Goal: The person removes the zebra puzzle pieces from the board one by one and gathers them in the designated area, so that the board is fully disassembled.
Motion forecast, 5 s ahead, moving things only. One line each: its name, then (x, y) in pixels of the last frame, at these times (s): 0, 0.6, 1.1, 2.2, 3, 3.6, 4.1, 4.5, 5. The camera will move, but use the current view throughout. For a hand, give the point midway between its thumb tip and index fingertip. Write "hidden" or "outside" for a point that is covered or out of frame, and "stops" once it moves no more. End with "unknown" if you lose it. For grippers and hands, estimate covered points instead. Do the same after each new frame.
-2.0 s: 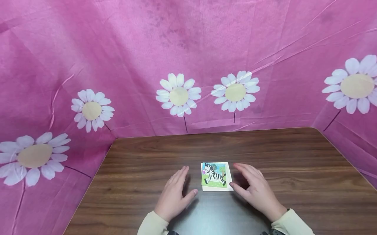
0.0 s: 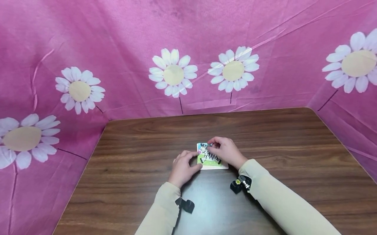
blue puzzle piece with zebra head: (201, 147) (201, 147) (202, 147) (204, 144) (225, 147) (240, 144) (245, 143) stops
right hand: (212, 148) (207, 147) (207, 148) (210, 146) (232, 149) (247, 145) (254, 145) stops

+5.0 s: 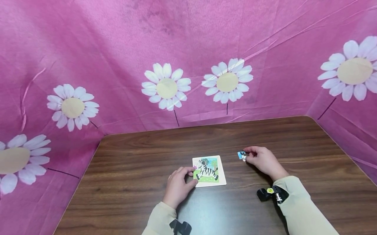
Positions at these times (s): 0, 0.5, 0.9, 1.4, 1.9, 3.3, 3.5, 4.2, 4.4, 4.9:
blue puzzle piece with dark green tree: (205, 162) (205, 162) (205, 162) (205, 162) (205, 158) (204, 159) (206, 159) (216, 161) (220, 162) (233, 159)
right hand: (250, 156) (246, 152) (225, 157) (212, 159) (210, 159) (212, 159) (212, 160) (224, 162) (228, 162) (241, 157)

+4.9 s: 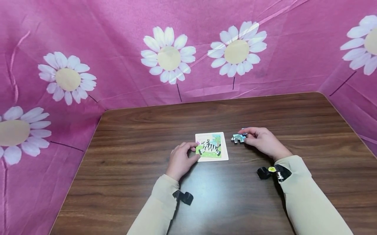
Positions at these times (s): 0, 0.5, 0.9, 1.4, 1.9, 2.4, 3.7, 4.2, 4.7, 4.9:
blue puzzle piece with dark green tree: (239, 138) (245, 135) (248, 135) (253, 133) (257, 131) (261, 129) stops
right hand: (247, 137) (253, 135) (255, 134) (261, 133) (266, 130) (270, 128) (255, 133) (232, 140) (225, 145) (224, 146)

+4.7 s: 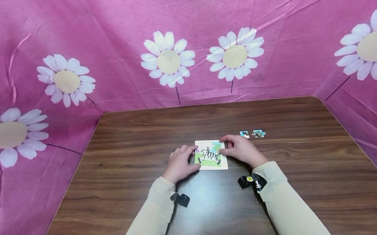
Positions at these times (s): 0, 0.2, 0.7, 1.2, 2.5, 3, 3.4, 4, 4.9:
light green and blue corner puzzle piece: (216, 146) (216, 146) (215, 145) (215, 145) (236, 142) (242, 140) (247, 137) (255, 135) (268, 132)
right hand: (224, 147) (223, 149) (222, 148) (222, 147) (244, 143) (251, 141) (256, 138) (264, 136) (278, 132)

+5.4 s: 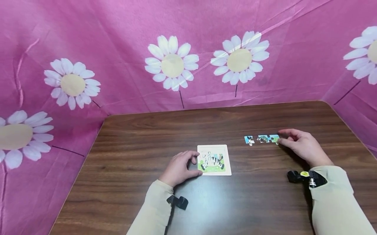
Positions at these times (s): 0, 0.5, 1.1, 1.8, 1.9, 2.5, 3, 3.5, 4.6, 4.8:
green puzzle piece with pink zebra muzzle: (203, 158) (203, 158) (203, 158) (203, 158) (203, 158) (203, 158) (203, 158) (205, 157) (240, 158) (246, 157)
right hand: (285, 137) (286, 139) (265, 138) (214, 156) (214, 158) (211, 160) (210, 159) (213, 157) (249, 157) (254, 156)

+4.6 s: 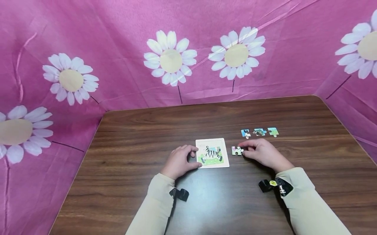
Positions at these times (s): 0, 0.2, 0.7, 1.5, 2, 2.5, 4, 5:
green puzzle piece with pink zebra muzzle: (237, 151) (242, 150) (250, 147) stops
right hand: (246, 150) (250, 148) (258, 146) (258, 146) (259, 146) (247, 147) (216, 155) (217, 155)

